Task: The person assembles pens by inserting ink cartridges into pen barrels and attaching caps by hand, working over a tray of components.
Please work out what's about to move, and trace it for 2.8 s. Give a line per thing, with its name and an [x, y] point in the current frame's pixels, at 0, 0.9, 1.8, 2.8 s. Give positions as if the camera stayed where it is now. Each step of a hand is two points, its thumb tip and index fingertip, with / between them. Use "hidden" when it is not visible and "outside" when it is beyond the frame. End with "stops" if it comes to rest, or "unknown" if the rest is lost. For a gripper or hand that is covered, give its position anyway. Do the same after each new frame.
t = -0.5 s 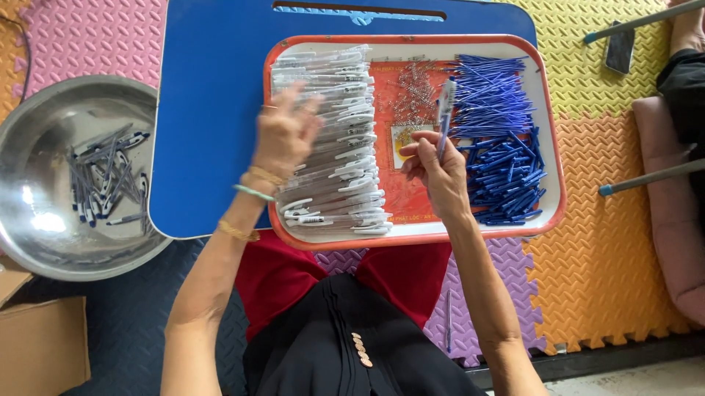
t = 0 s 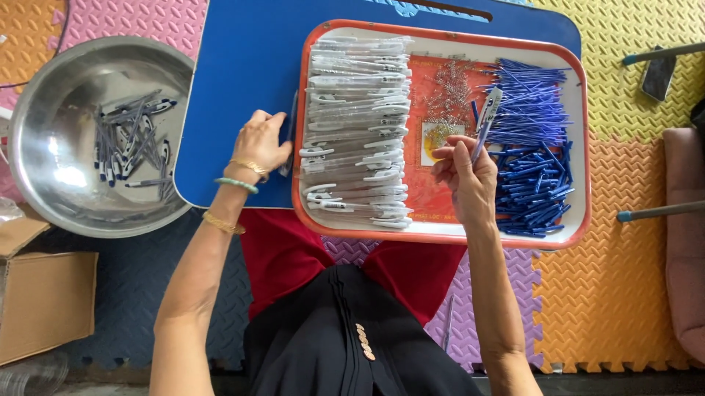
clear pen with blue ink and white clip: [486, 124] [453, 118] [496, 178] [495, 182]
clear pen with blue ink and white clip: [290, 132] [357, 140] [398, 173] [401, 174]
left hand: [285, 143]/[285, 118] [384, 161]/[378, 141] [405, 184]/[417, 158] [407, 181]/[422, 154]
right hand: [462, 145]/[452, 139] [417, 153]/[404, 144] [422, 165]/[432, 164] [431, 160]/[437, 160]

